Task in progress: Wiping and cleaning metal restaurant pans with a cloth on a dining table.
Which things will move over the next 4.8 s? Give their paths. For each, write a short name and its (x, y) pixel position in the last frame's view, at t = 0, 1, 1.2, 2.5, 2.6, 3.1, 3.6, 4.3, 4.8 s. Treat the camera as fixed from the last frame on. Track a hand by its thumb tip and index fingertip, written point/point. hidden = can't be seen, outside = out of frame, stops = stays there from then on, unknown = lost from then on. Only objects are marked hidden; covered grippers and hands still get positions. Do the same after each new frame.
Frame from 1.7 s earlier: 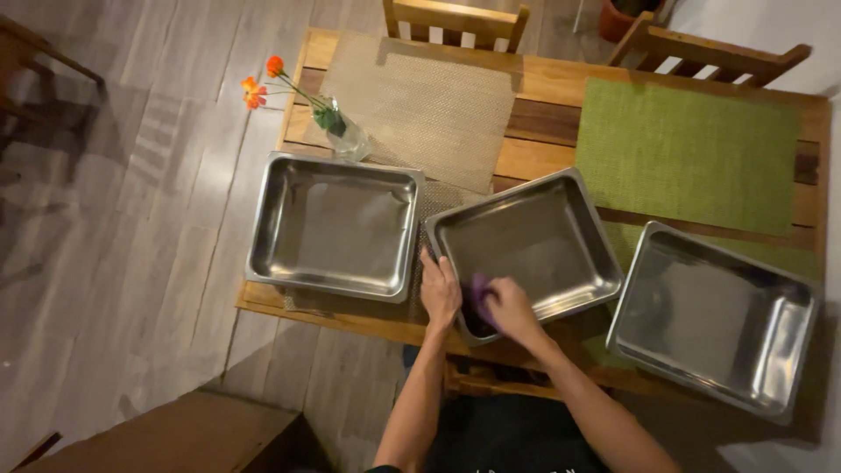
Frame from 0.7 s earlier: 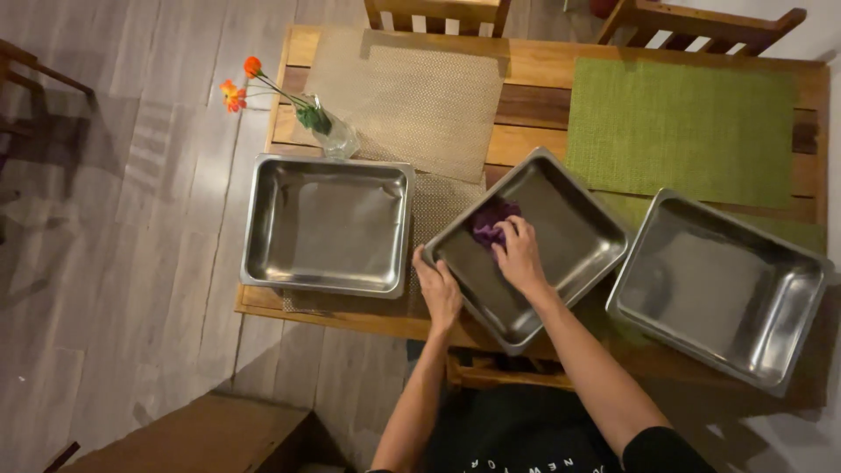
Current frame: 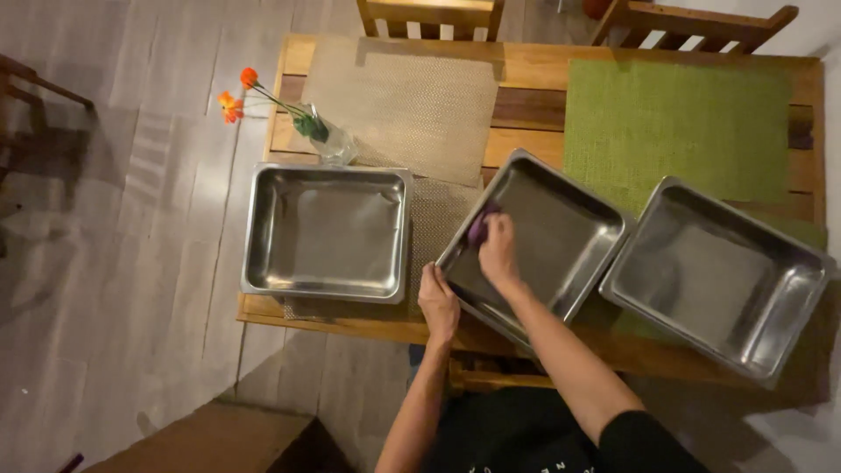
purple cloth: (481, 227) (503, 251) (518, 235) (606, 228) (622, 210) (448, 288) (519, 287) (448, 223) (501, 240)
rectangular steel pan: (532, 250) (528, 235) (519, 233) (471, 272) (483, 271) (469, 292) (431, 302) (450, 295) (462, 293)
left hand: (438, 267)/(436, 263) (456, 284)/(447, 269) (454, 269)/(450, 262) (436, 263)/(432, 239) (451, 287)/(441, 255) (421, 315)/(427, 269) (410, 329)/(426, 307) (400, 319)/(410, 298) (411, 319)/(422, 301)
right hand: (494, 238)/(487, 221) (508, 252)/(523, 235) (523, 235)/(539, 215) (623, 229)/(625, 208) (637, 220)/(640, 200) (435, 318)/(443, 272) (527, 295)/(542, 279) (441, 236)/(452, 215) (495, 250)/(512, 232)

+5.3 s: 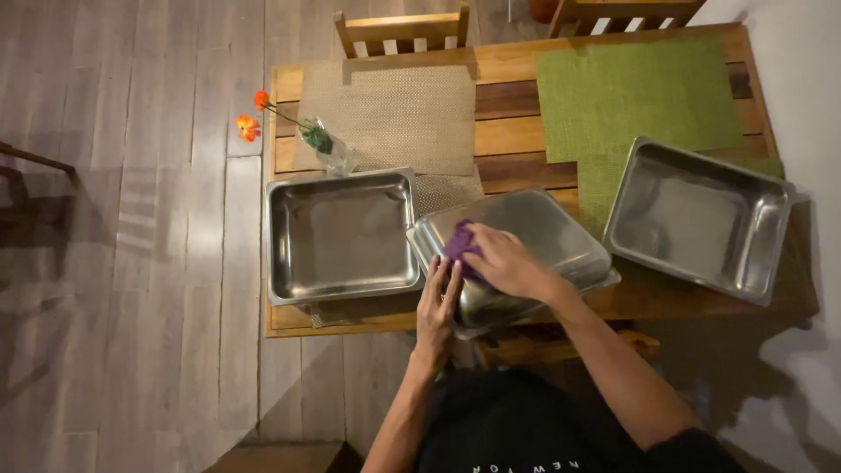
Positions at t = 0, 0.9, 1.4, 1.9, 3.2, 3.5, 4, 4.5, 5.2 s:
purple cloth: (463, 246) (555, 221) (461, 174) (418, 246) (469, 220) (499, 220) (439, 254) (562, 219) (575, 222)
rectangular steel pan: (513, 258) (515, 218) (492, 243) (479, 237) (519, 239) (503, 243) (508, 248) (515, 248) (475, 236)
left hand: (458, 287)/(457, 262) (468, 218)/(482, 194) (431, 219)/(445, 197) (404, 242)/(430, 227) (451, 222)/(455, 234) (422, 228)/(426, 259) (423, 232)/(434, 247) (430, 231)/(427, 265) (359, 250)/(367, 272)
right hand: (466, 257)/(467, 229) (565, 231)/(558, 215) (459, 198)/(460, 171) (429, 248)/(429, 246) (497, 236)/(489, 229) (499, 227)/(499, 215) (443, 270)/(443, 256) (567, 224)/(564, 215) (602, 202)/(583, 186)

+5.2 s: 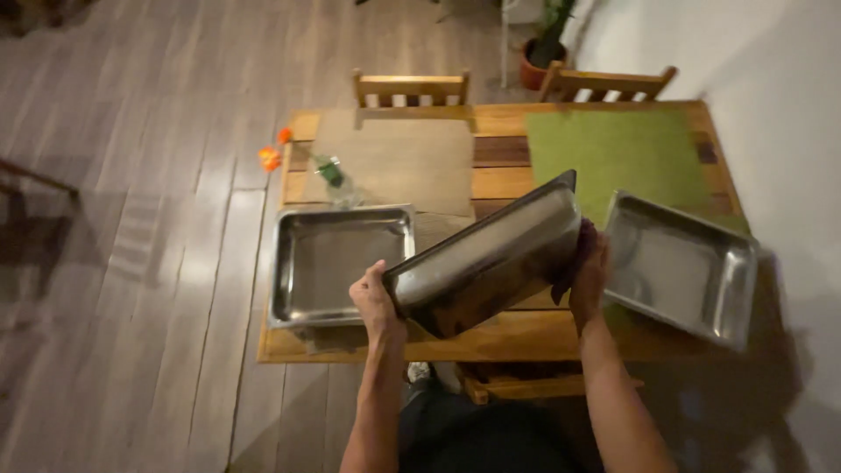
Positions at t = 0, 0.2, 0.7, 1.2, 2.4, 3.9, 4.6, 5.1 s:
purple cloth: (578, 254) (548, 224) (430, 198) (522, 240) (480, 255) (534, 269) (676, 310) (648, 253)
rectangular steel pan: (486, 259) (453, 252) (363, 264) (431, 303) (356, 263) (354, 253) stops
rectangular steel pan: (675, 269) (675, 269) (675, 269) (675, 269) (675, 269) (675, 269) (654, 253) (595, 231)
left hand: (377, 263)/(383, 284) (339, 277)/(349, 299) (266, 342)/(280, 326) (303, 335)/(313, 350) (282, 309)/(270, 293) (438, 268)/(443, 249) (594, 264)/(579, 267) (536, 255)/(524, 270)
right hand: (604, 236)/(586, 221) (569, 208)/(551, 207) (430, 206)/(436, 189) (521, 231)/(504, 236) (479, 245)/(500, 245) (535, 255)/(539, 266) (672, 299)/(693, 297) (635, 261)/(661, 246)

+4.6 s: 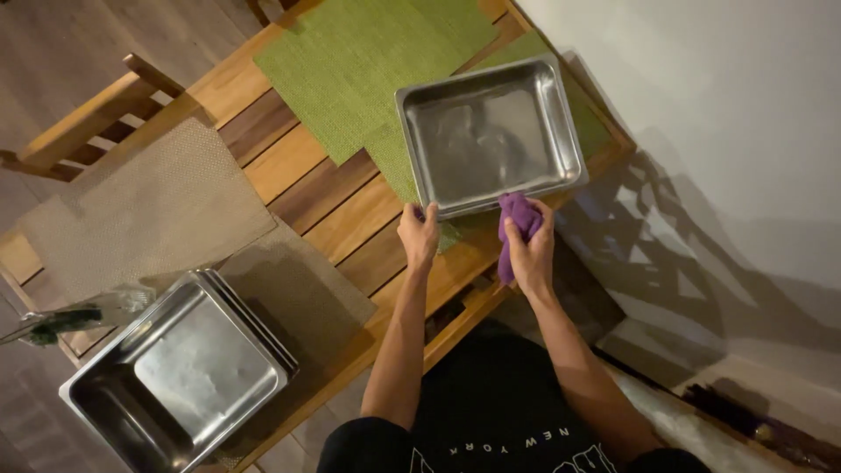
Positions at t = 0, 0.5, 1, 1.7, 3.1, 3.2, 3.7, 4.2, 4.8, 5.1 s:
purple cloth: (518, 226) (453, 203) (335, 288) (272, 380) (153, 371) (157, 422) (164, 434) (222, 313) (187, 429) (226, 307)
rectangular steel pan: (489, 137) (410, 168) (287, 252) (279, 315) (182, 379) (178, 387) stops
left hand: (433, 203)/(423, 213) (356, 262)/(357, 281) (228, 352)/(232, 365) (228, 418)/(245, 418) outside/(154, 468) outside outside stops
right hand: (508, 219)/(526, 201) (446, 219)/(461, 189) (334, 295)/(329, 267) (283, 390)/(258, 364) (152, 381)/(161, 386) (176, 420)/(161, 431) (183, 425)/(159, 438) (238, 324)/(231, 312) (211, 428)/(169, 428) (241, 313)/(227, 302)

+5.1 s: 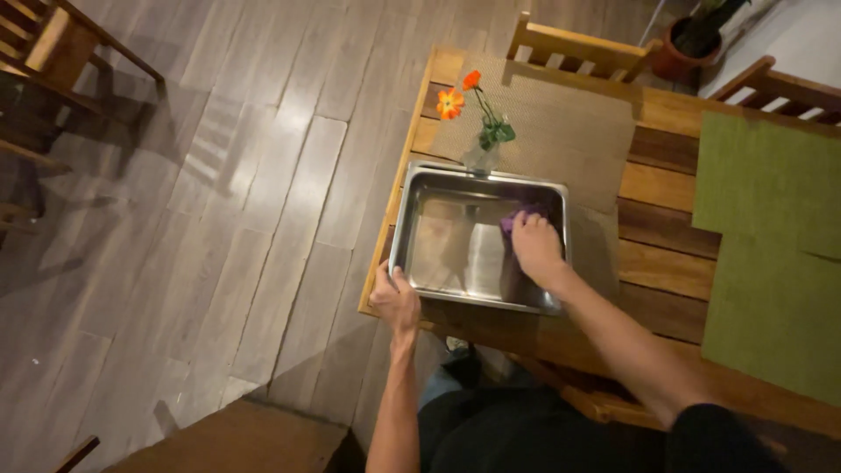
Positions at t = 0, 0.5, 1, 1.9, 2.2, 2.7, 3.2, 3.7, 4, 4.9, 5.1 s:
purple cloth: (520, 221) (427, 273) (512, 291) (480, 276) (539, 244) (784, 185) outside (701, 259) (787, 227) (763, 215) (699, 229)
rectangular steel pan: (480, 239) (483, 240) (482, 237) (517, 227) (561, 223) (661, 199) (729, 274) (739, 281) (682, 282) (651, 278) (705, 267)
left hand: (396, 268)/(391, 259) (397, 265)/(391, 257) (401, 265)/(392, 254) (454, 269)/(433, 248) (506, 262)/(478, 226) (561, 257)/(512, 208) (610, 226)/(605, 248) (659, 249)/(641, 257) (598, 228)/(599, 258) (575, 234)/(590, 241) (614, 231)/(628, 255)
right hand: (525, 235)/(523, 219) (441, 278)/(427, 264) (517, 283)/(524, 287) (485, 312)/(478, 278) (552, 264)/(546, 251) (817, 222)/(835, 222) outside (677, 286)/(692, 264) (755, 237)/(753, 239) (739, 226)/(738, 221) (679, 254)/(678, 245)

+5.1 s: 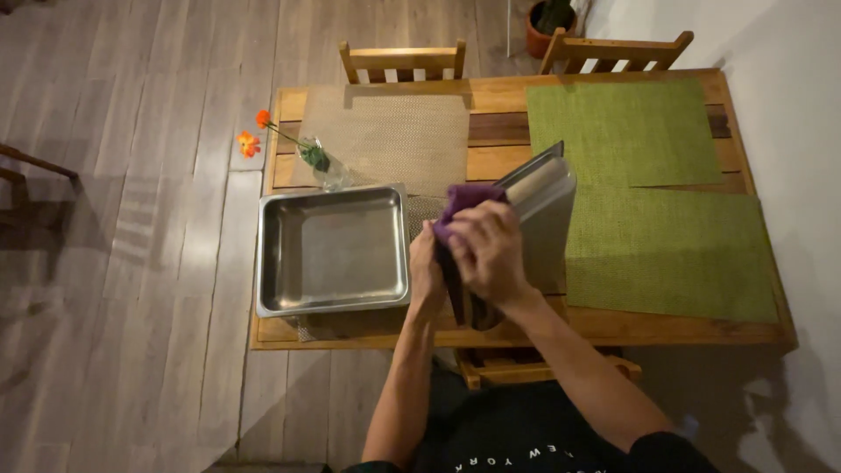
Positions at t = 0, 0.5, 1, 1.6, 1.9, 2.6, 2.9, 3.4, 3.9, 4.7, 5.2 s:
purple cloth: (465, 208) (492, 266) (477, 213) (559, 174) (471, 230) (586, 201) (507, 211) (475, 226) (482, 221) (643, 190) (486, 225)
rectangular steel pan: (510, 234) (489, 231) (500, 237) (516, 255) (514, 241) (495, 240) (531, 235) (527, 235) (529, 221) (526, 223) (541, 231)
left hand: (425, 225)/(449, 242) (412, 206)/(440, 215) (423, 209)/(453, 211) (450, 221)/(453, 248) (431, 228)/(443, 247) (402, 237)/(406, 251) (450, 248)/(449, 245) (451, 241)/(452, 245) (459, 229)/(461, 231) (409, 249)/(430, 263) (453, 236)/(473, 228)
right hand: (455, 235)/(456, 226) (479, 306)/(470, 287) (462, 247)/(460, 223) (549, 190)/(549, 190) (467, 251)/(471, 239) (611, 164)/(580, 188) (516, 184)/(504, 206) (471, 256)/(476, 233) (475, 246)/(480, 233) (662, 159)/(628, 157) (476, 230)/(490, 213)

